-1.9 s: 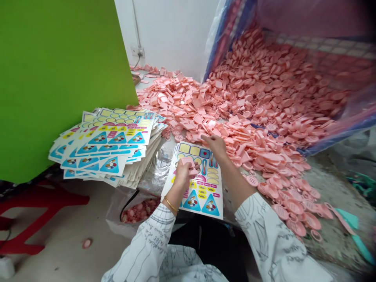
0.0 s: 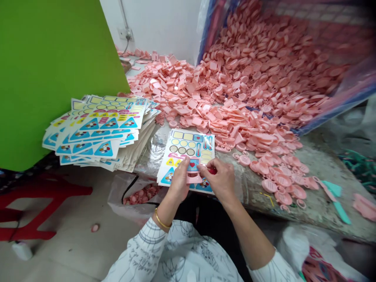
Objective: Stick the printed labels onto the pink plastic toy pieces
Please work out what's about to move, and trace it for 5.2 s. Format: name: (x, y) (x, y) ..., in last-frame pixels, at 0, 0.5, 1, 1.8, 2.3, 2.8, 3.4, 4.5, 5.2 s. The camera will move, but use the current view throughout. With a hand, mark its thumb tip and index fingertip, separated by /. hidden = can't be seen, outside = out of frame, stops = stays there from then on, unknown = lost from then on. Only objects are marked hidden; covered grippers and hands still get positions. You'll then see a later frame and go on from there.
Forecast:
pink square toy piece: (193, 170) (227, 196) hidden hidden hidden hidden hidden hidden hidden
blue heart sticker: (193, 165) (227, 190) hidden hidden hidden hidden hidden hidden hidden
pink square toy piece: hidden hidden hidden (276, 151) (223, 204) (195, 146) (193, 148) (195, 147) (200, 160)
blue heart sticker: (198, 139) (198, 139) (198, 139) (198, 139) (198, 139) (198, 139) (198, 139) (210, 120) (201, 156)
small red hand tool: (211, 169) (271, 202) hidden hidden hidden hidden hidden hidden (220, 162)
left hand: (191, 157)/(195, 159) (236, 190)/(230, 190) outside/(318, 272) (233, 223)/(232, 221) (224, 199)/(228, 194) (197, 143)/(194, 143) (194, 146)/(192, 145) (198, 146)/(194, 144) (190, 151)/(201, 151)
right hand: (200, 164)/(206, 171) (262, 196)/(259, 193) (285, 149)/(282, 155) (281, 151)/(285, 145) (218, 194)/(214, 195) (207, 139)/(203, 140) (207, 140)/(205, 140) (217, 120)/(222, 130) (208, 156)/(214, 163)

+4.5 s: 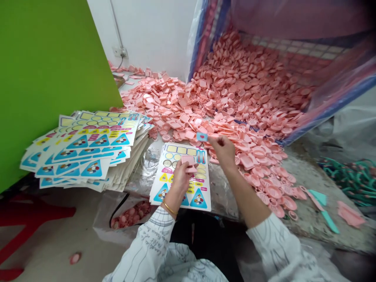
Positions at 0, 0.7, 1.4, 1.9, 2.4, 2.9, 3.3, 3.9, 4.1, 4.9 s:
pink square toy piece: (189, 163) (194, 177) (194, 181) (202, 193) (201, 203) (244, 247) outside hidden hidden hidden
blue heart sticker: (202, 137) (194, 172) (194, 175) (203, 187) (200, 199) (246, 241) hidden hidden hidden hidden
pink round toy piece: hidden hidden hidden hidden hidden hidden hidden hidden (242, 176) (179, 196)
small red hand tool: hidden (214, 178) (213, 181) (220, 194) (250, 220) (311, 263) (340, 231) (262, 185) (256, 183) hidden
left hand: (191, 162)/(188, 160) (183, 169)/(194, 167) (193, 175)/(193, 173) (201, 183)/(198, 183) (214, 202)/(204, 193) (250, 237)/(246, 235) outside (237, 244)/(237, 235) (222, 217)/(218, 195) (183, 196)/(181, 189)
right hand: (209, 137)/(214, 146) (202, 173)/(207, 180) (201, 176)/(207, 182) (208, 187)/(215, 195) (238, 212)/(239, 213) (297, 249)/(288, 246) (319, 221)/(312, 215) (260, 185)/(259, 181) (252, 185)/(245, 178) (183, 185)/(183, 186)

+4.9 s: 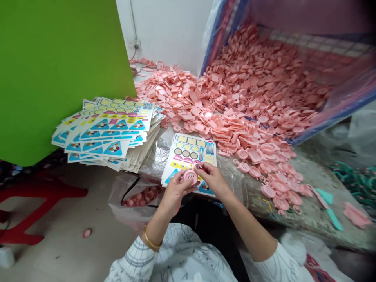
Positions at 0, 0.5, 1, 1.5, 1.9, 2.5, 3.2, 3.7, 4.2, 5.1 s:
pink round toy piece: (190, 178) (176, 165) (176, 165) (177, 166) (180, 171) (182, 175) (182, 176) (143, 194) hidden hidden
round cream sticker: (194, 155) hidden hidden hidden (187, 167) (182, 175) (182, 176) (143, 194) hidden hidden
pink round toy piece: hidden hidden hidden hidden hidden hidden hidden (245, 164) (244, 164) (184, 163)
small red hand tool: hidden hidden hidden hidden (206, 163) (200, 170) (198, 172) (248, 172) hidden hidden
left hand: (195, 177)/(192, 173) (180, 165)/(176, 164) (180, 165)/(176, 164) (181, 165)/(179, 162) (178, 165)/(181, 165) (173, 165)/(184, 166) (184, 172)/(184, 172) (155, 189)/(150, 189) (203, 189)/(200, 188) (186, 159)/(183, 162)
right hand: (195, 168)/(194, 170) (188, 151)/(186, 151) (187, 153)/(185, 154) (184, 142)/(188, 145) (193, 163)/(199, 165) (188, 171)/(194, 172) (185, 171)/(192, 174) (240, 170)/(240, 167) (239, 167)/(245, 163) (197, 152)/(195, 152)

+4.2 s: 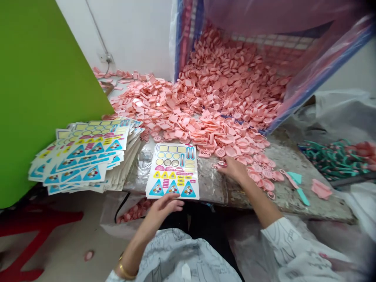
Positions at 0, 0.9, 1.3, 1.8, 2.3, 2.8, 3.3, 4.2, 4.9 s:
pink round toy piece: (222, 164) (163, 176) (162, 177) (161, 177) (160, 178) (161, 181) (162, 182) (164, 183) hidden
round cream sticker: (160, 164) (160, 164) (160, 164) (163, 167) (166, 170) (164, 181) (164, 183) (165, 183) hidden
small red hand tool: hidden hidden hidden hidden (180, 165) (176, 173) (177, 175) (176, 176) hidden
left hand: (177, 199)/(179, 196) (164, 172)/(162, 175) (163, 172)/(163, 175) (167, 174)/(164, 174) (162, 174)/(164, 173) (151, 172)/(164, 173) (154, 173)/(165, 176) (168, 178)/(168, 178) (140, 202)/(134, 200)
right hand: (217, 168)/(222, 162) (176, 161)/(175, 161) (175, 164)/(174, 165) (170, 163)/(175, 165) (168, 167)/(176, 167) (166, 176)/(173, 177) stops

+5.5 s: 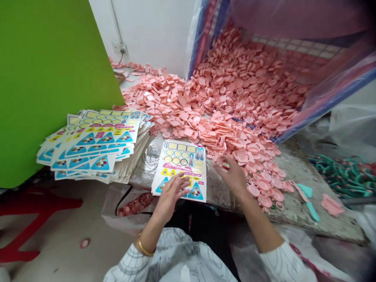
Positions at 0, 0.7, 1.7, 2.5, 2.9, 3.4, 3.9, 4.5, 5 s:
pink round toy piece: (222, 164) (178, 174) (178, 174) (178, 174) (177, 177) (177, 178) (177, 179) hidden hidden
round cream sticker: hidden hidden hidden (185, 162) (181, 172) (178, 178) (178, 178) hidden hidden
small red hand tool: hidden hidden hidden hidden (197, 165) (194, 171) (193, 171) (208, 170) (211, 172)
left hand: (181, 177)/(185, 175) (181, 170)/(178, 170) (180, 171)/(177, 172) (181, 171)/(178, 172) (177, 170)/(179, 170) (169, 168)/(179, 172) (180, 174)/(179, 174) (139, 200)/(127, 194) (159, 178)/(154, 168)
right hand: (215, 165)/(219, 157) (192, 162)/(191, 161) (194, 164)/(191, 164) (187, 158)/(192, 161) (185, 169)/(191, 169) (184, 174)/(189, 175) (183, 175)/(189, 175) (200, 168)/(208, 166) (206, 167)/(207, 169)

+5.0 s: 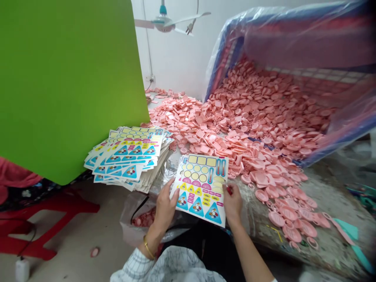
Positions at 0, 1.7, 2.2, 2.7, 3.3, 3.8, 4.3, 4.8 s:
printed sticker sheet: (200, 186) (131, 150) stops
pink square toy piece: hidden (190, 151) (203, 200) (191, 185) (190, 177) stops
small red hand tool: (230, 190) (240, 202) (215, 188) hidden hidden hidden hidden hidden
left hand: (180, 189)/(175, 179) (200, 158)/(198, 157) (199, 193)/(208, 199) (195, 181)/(194, 179) (192, 173)/(192, 172) stops
right hand: (224, 184)/(225, 187) (232, 193)/(226, 191) (204, 188)/(202, 188) (209, 155)/(208, 159) (198, 160)/(197, 160) stops

